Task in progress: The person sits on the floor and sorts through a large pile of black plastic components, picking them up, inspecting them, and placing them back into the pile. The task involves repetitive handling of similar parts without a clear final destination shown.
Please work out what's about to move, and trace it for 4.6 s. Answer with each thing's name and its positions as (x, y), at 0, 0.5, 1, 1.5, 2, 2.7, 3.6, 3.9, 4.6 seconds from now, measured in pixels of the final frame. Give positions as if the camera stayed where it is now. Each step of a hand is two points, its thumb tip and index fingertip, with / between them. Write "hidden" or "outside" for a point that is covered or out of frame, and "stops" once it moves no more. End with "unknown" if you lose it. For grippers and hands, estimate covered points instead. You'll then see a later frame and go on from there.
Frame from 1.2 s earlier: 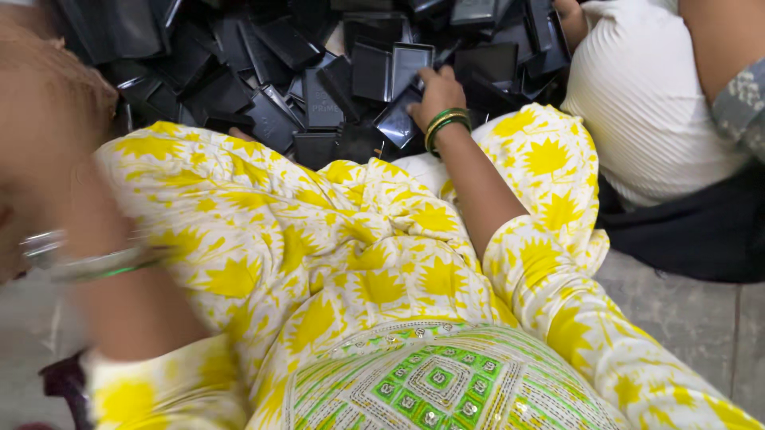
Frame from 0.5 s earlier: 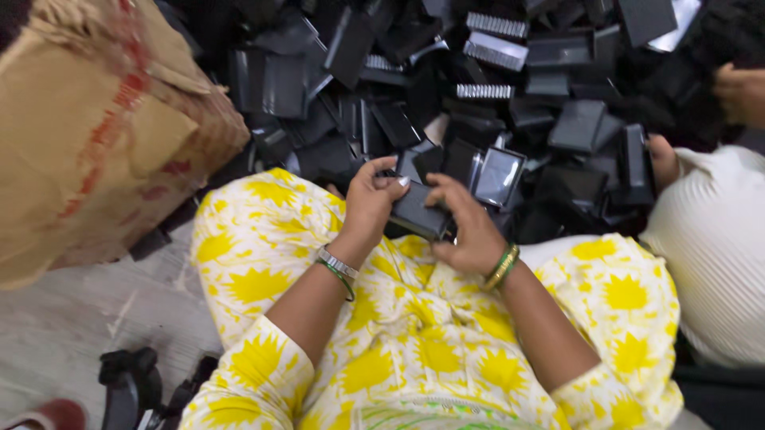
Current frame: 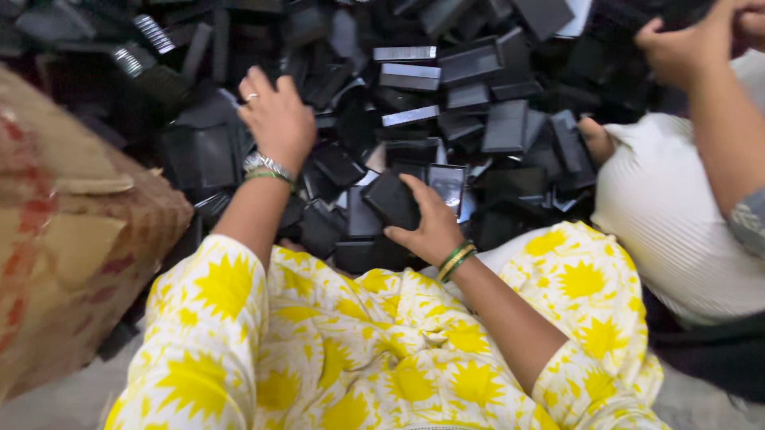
black plastic tray half: (392, 199) (393, 204) (373, 246) hidden hidden hidden hidden hidden hidden
black plastic cover half: hidden (291, 149) (353, 239) hidden hidden hidden hidden hidden hidden
black ribbed plastic case half: hidden hidden hidden hidden hidden hidden (303, 107) (310, 123) (375, 197)
black plastic cover half: hidden hidden hidden hidden hidden (331, 154) (289, 152) (289, 155) (366, 207)
left hand: (299, 104)/(284, 85) (318, 169)/(287, 124) (363, 242)/(353, 206) unknown
right hand: (389, 233)/(404, 176) (395, 231)/(404, 188) (367, 285)/(368, 231) (404, 231)/(403, 204) (455, 195)/(452, 188) (342, 175)/(346, 159) (323, 159)/(321, 121) (324, 156)/(317, 115) (382, 226)/(376, 198)

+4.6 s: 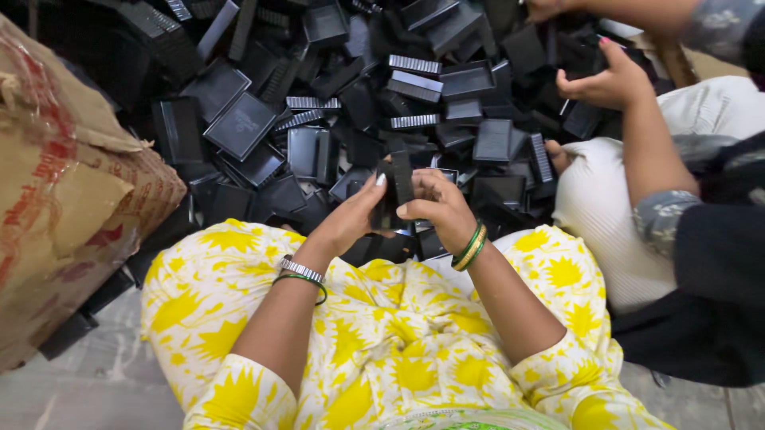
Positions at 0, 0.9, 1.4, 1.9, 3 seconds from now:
black ribbed plastic case half: (402, 184) (406, 209) hidden hidden hidden
black plastic cover half: (382, 197) (393, 217) hidden hidden hidden
left hand: (380, 180)/(393, 165) (401, 220)/(397, 200) unknown
right hand: (406, 212)/(398, 187) (420, 236)/(414, 206) (432, 233)/(434, 195) (405, 223)/(418, 215) (426, 220)/(434, 192)

